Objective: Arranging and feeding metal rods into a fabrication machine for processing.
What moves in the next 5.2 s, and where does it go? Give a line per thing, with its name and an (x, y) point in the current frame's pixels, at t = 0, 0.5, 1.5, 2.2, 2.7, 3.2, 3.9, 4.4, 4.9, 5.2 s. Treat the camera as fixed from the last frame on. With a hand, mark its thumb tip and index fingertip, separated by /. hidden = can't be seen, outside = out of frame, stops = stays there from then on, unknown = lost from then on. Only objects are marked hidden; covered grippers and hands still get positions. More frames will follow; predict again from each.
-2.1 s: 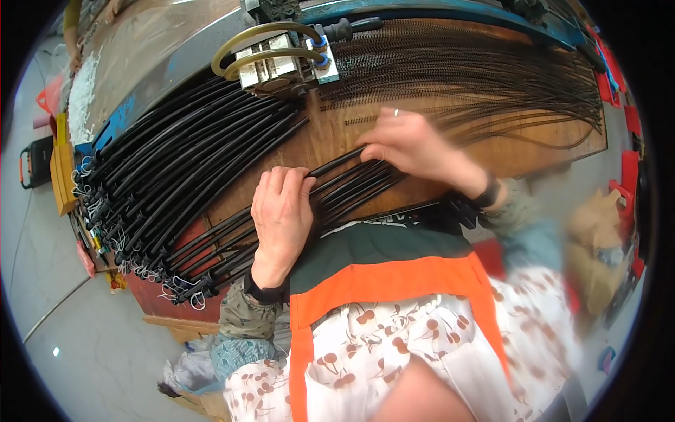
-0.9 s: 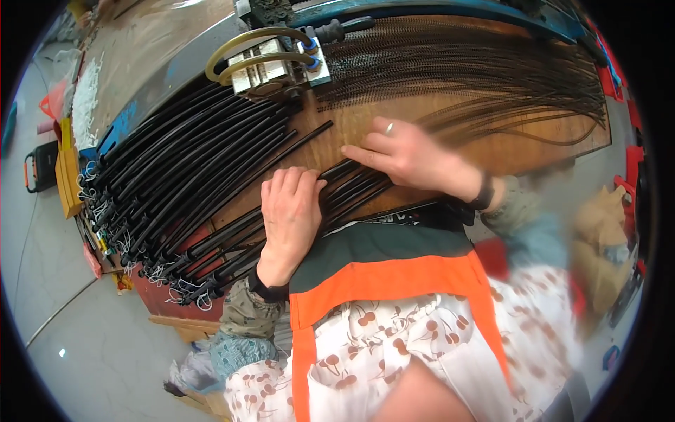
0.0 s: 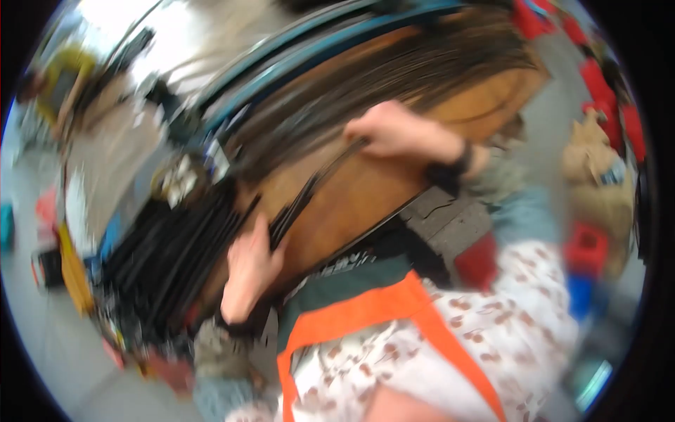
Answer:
bundle of black rods with springs: (287, 218) (302, 177) (292, 207) (279, 217) (289, 233) (296, 235) (291, 238) (290, 241) (302, 238) (295, 244)
left hand: (284, 240)/(265, 227) (273, 220)/(256, 201) (272, 232)/(270, 215) (261, 252)/(250, 229) (275, 263)/(264, 237) (281, 260)/(271, 241) (294, 254)/(275, 241) (292, 258)/(273, 243) (311, 260)/(279, 225) (315, 255)/(290, 224)
right hand: (364, 145)/(350, 137) (356, 128)/(340, 107) (358, 134)/(351, 128) (359, 116)/(356, 111) (326, 188)/(322, 179) (326, 207)/(332, 192) (481, 77)/(486, 72) (487, 17)/(484, 7) (384, 86)/(377, 79) (347, 106)/(325, 100)

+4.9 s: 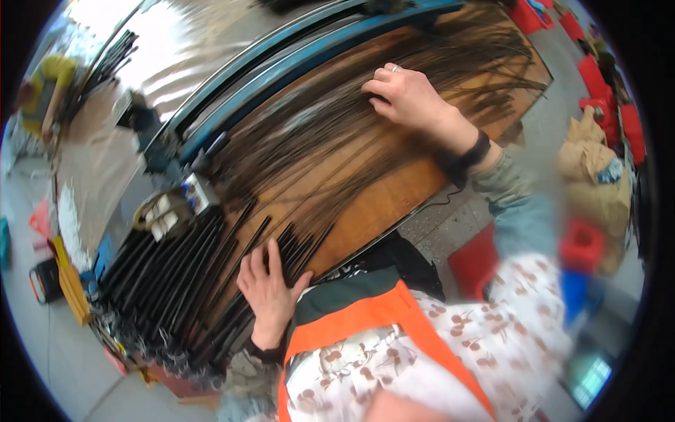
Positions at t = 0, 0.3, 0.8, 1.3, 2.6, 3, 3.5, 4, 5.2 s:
bundle of black rods with springs: (295, 253) (289, 260) (276, 277) stops
black rod with spring: hidden hidden hidden hidden (207, 104) (177, 140) (66, 219) (80, 285) (151, 161)
left hand: (305, 274)/(272, 242) (309, 270)/(282, 242) (245, 284)/(230, 275) (219, 275)/(216, 254) (194, 123)/(203, 95) (151, 160)/(161, 126) (68, 236)/(61, 221) (78, 303)/(68, 291) (142, 163)/(143, 165)
right hand: (380, 94)/(373, 86) (341, 117)/(317, 110) (292, 119)/(281, 114) (269, 214)/(262, 208) (363, 35)/(363, 18) (308, 95)/(301, 69) (276, 66)/(262, 50) (133, 162)/(136, 152) (362, 1)/outside

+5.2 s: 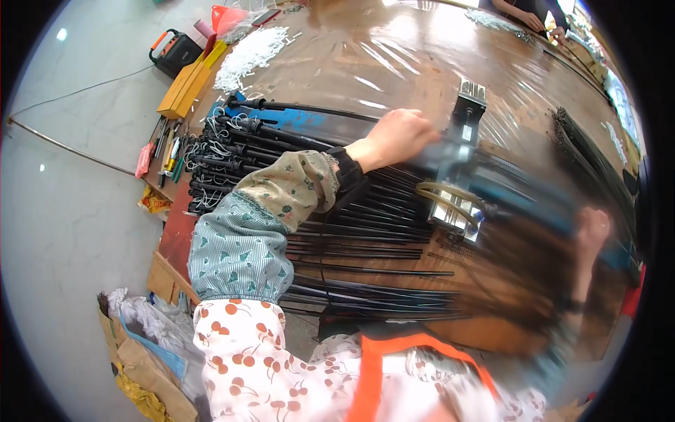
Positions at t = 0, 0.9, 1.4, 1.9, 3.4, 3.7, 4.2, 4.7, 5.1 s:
black rod with spring: (406, 127) (407, 129) (387, 95) (384, 80) stops
black rod with spring: hidden hidden hidden (385, 173) (511, 188) (517, 185) (487, 184) (446, 177) (453, 200)
left hand: (436, 136)/(428, 135) (422, 133)/(414, 132) (395, 100)/(396, 95) (391, 200)/(394, 190) (492, 176)/(512, 173) (497, 184)/(518, 183) (445, 164)/(474, 162) (414, 171)/(448, 165) (413, 185)/(446, 178)
right hand: (585, 215)/(587, 212) (497, 229)/(503, 219) (486, 229)/(501, 209) (491, 238)/(492, 233) (555, 237)/(568, 225) (561, 236)/(577, 225) (546, 232)/(548, 228) (515, 225)/(509, 223) (508, 243)/(521, 229)

